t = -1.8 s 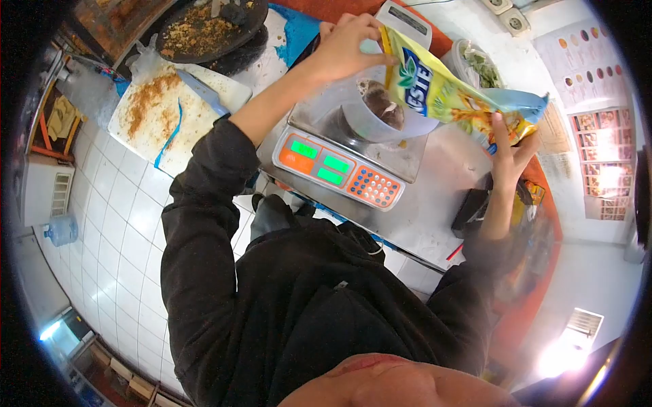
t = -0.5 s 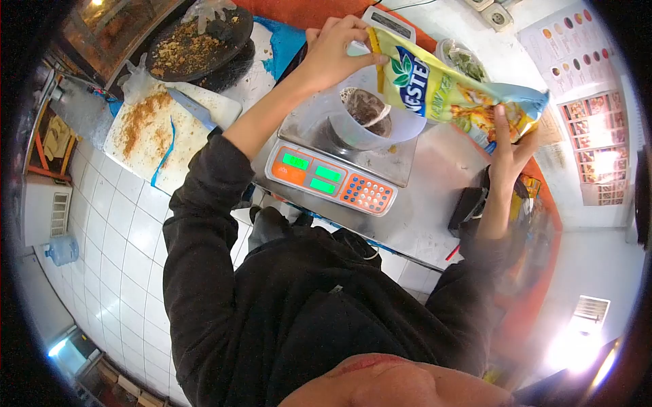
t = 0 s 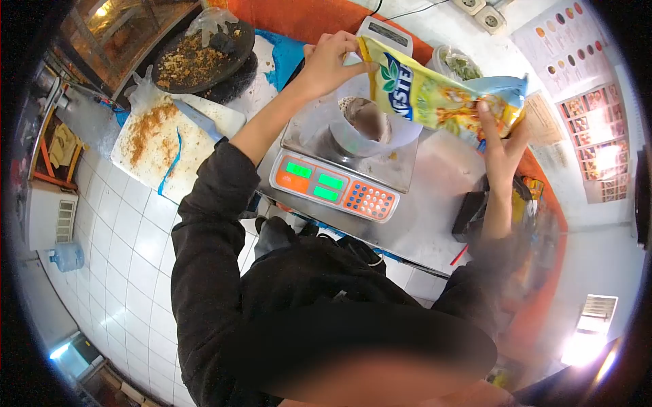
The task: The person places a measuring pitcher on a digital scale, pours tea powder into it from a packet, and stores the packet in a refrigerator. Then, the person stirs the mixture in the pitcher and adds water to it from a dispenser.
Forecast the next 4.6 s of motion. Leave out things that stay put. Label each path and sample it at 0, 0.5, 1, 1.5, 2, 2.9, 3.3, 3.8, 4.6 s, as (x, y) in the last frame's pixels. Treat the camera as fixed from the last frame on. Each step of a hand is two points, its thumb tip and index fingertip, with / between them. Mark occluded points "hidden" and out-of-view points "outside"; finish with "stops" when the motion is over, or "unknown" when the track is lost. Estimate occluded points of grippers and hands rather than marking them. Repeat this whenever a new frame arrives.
yellow Nestea tea powder packet: (440, 98) (440, 88) (438, 93) (439, 91) (445, 87) (457, 95) (454, 93) (450, 93) (451, 100)
left hand: (374, 72)/(363, 58) (388, 106)/(387, 66) (385, 99)/(382, 62) (393, 75)/(395, 60) (398, 33)/(400, 42) (395, 26)/(405, 41) (387, 24)/(406, 42) (386, 18)/(399, 39) (394, 31)/(396, 63)
right hand: (483, 103)/(490, 99) (490, 89)/(497, 82) (486, 93)/(493, 88) (486, 91)/(495, 83) (491, 92)/(499, 86) (444, 131)/(464, 106) (416, 115)/(436, 93) (422, 108)/(437, 97) (422, 109)/(435, 97)

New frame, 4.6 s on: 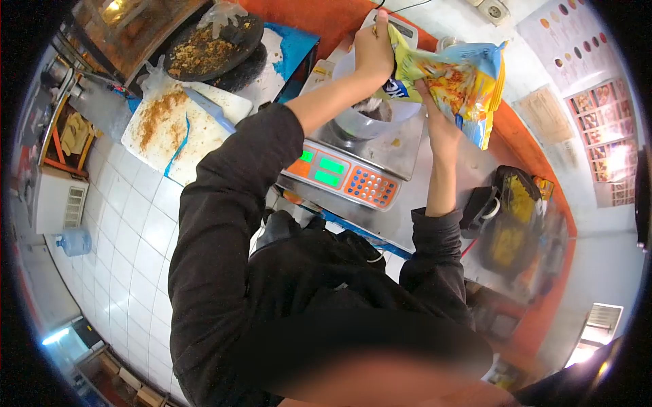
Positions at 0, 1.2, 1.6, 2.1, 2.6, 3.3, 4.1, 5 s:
yellow Nestea tea powder packet: (446, 77) (446, 74) (439, 65) (441, 67) (450, 80) (448, 75) (439, 69) (436, 69)
left hand: (385, 12)/(391, 44) (385, 12)/(393, 42) (373, 1)/(390, 23) (363, 2)/(383, 24) (374, 1)/(385, 29) (235, 49)/(250, 35) (173, 186)/(184, 181) (379, 44)/(371, 38)
right hand: (416, 86)/(430, 75) (415, 87)/(432, 72) (447, 86)/(467, 74) (469, 97)/(482, 81) (487, 122)/(502, 104) (489, 101)/(502, 92) (478, 91)/(496, 86) (475, 84)/(489, 77)

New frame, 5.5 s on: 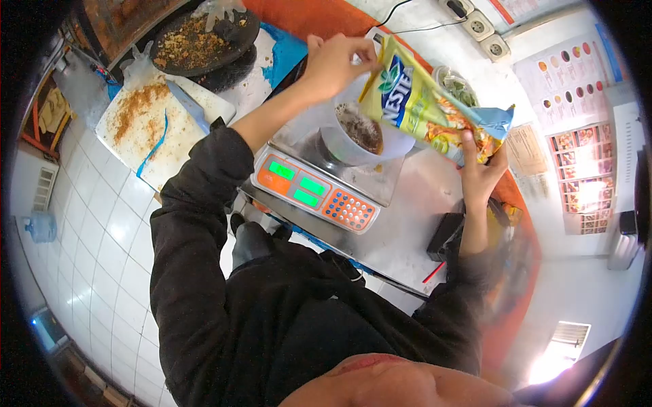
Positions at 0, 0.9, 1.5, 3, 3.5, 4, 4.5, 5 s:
yellow Nestea tea powder packet: (433, 107) (436, 109) (430, 106) (433, 114) (431, 111) (427, 109) (423, 117) (432, 114)
left hand: (383, 67)/(371, 64) (382, 72)/(370, 68) (373, 77)/(363, 72) (373, 80)/(361, 77) (375, 75)/(363, 72) (380, 72)/(370, 69) (377, 84)/(367, 81) (379, 84)/(368, 82)
right hand: (472, 131)/(482, 126) (484, 124)/(491, 123) (481, 130)/(488, 126) (477, 135)/(484, 130) (482, 143)/(489, 140) (476, 143)/(483, 137) (474, 141)/(479, 136) (487, 144)/(490, 141)

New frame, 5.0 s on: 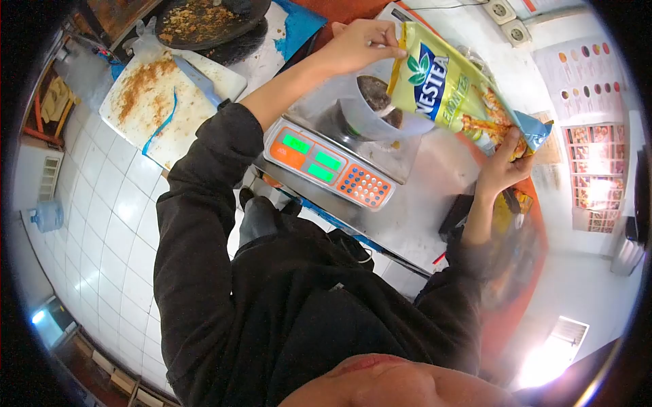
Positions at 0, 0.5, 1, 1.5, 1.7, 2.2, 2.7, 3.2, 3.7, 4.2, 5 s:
yellow Nestea tea powder packet: (458, 92) (460, 93) (452, 96) (453, 98) (455, 98) (458, 102) (457, 105) (457, 100) (452, 99) (459, 91) (467, 105)
left hand: (404, 57)/(392, 54) (405, 49)/(395, 48) (403, 51)/(390, 50) (405, 49)/(392, 46) (402, 49)/(389, 46) (411, 50)/(398, 47) (408, 48)/(396, 46) (413, 50)/(405, 48) (405, 50)/(394, 48) (409, 44)/(401, 43) (449, 47)/(452, 46)
right hand: (513, 128)/(516, 125) (510, 134)/(514, 131) (504, 135)/(509, 133) (505, 144)/(513, 141) (503, 140)/(509, 136) (501, 149)/(506, 145) (502, 143)/(510, 138) (503, 140)/(508, 138) (502, 137)/(506, 131) (506, 125)/(507, 121) (483, 138)/(473, 128)

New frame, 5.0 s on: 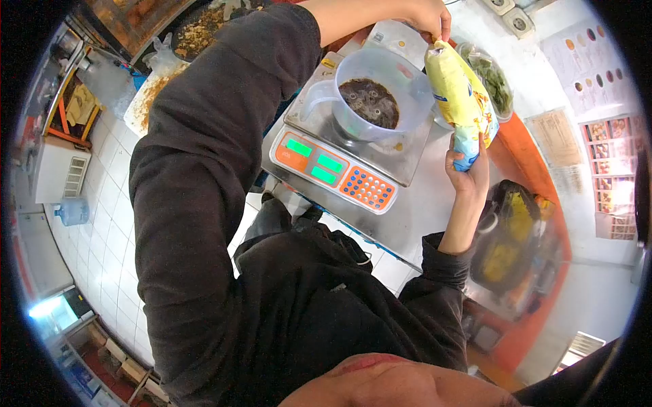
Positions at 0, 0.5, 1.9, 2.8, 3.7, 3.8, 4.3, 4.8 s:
yellow Nestea tea powder packet: (461, 100) (491, 101) (100, 368) (95, 383) (88, 377) (87, 378) (80, 372) hidden
left hand: (434, 40)/(438, 39) (473, 28)/(482, 26) (99, 368)/(99, 370) (96, 389)/(100, 390) (88, 379)/(89, 383) (88, 379)/(84, 381) (81, 373)/(79, 373) unknown
right hand: (482, 134)/(471, 124) (478, 149)/(470, 136) (106, 346)/(101, 342) (91, 377)/(92, 377) (88, 374)/(90, 373) (86, 376)/(88, 375) (80, 372)/(82, 372) unknown

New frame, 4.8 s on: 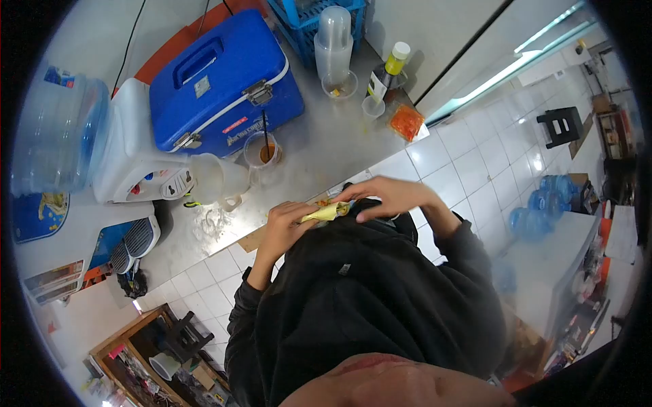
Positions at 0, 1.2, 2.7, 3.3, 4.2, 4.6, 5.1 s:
yellow Nestea tea powder packet: (326, 211) (328, 175) (370, 181) (452, 194) (495, 81) (485, 50) (478, 41)
glass refrigerator door: (504, 71) (504, 71) (504, 71) (544, 58) (596, 134) stops
left hand: (316, 223)/(317, 209) (322, 211)/(321, 190) (377, 187)/(365, 175) (439, 197)/(441, 187) (489, 60)/(481, 66) (477, 35)/(469, 40) (478, 32)/(474, 32)
right hand: (357, 222)/(337, 202) (342, 183)/(338, 171) (382, 180)/(379, 171) (517, 66)/(505, 68) (587, 187)/(580, 186) (592, 193)/(583, 188) (585, 194)/(573, 189)

